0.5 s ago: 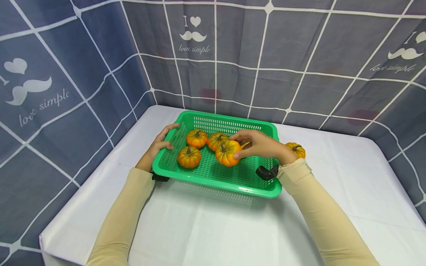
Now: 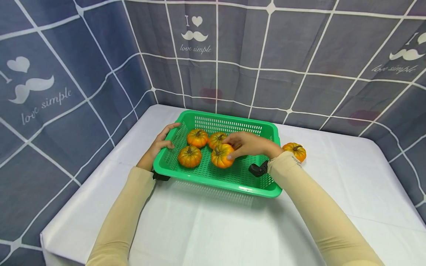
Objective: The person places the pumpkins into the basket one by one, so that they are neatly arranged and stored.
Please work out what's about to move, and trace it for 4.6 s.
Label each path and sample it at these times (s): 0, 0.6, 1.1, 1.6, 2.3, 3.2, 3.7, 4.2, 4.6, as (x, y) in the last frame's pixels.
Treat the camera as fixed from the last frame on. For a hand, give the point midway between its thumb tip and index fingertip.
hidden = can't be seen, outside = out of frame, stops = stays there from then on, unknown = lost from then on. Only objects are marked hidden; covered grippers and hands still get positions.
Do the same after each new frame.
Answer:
small orange pumpkin: (223, 156) (216, 162) stops
right hand: (223, 152) (216, 157) (217, 157) (219, 155) (226, 148) (248, 137) (269, 129) (286, 129) (298, 133)

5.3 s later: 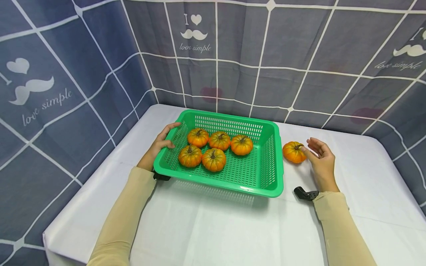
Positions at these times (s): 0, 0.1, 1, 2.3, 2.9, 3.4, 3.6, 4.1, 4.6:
small orange pumpkin: (295, 152) (295, 152) (295, 153) (300, 139) (287, 139) (270, 146) (264, 149) (251, 156) (247, 163)
right hand: (306, 143) (306, 145) (302, 151) (307, 139) (295, 140) (277, 146) (271, 149) (258, 154) (251, 160)

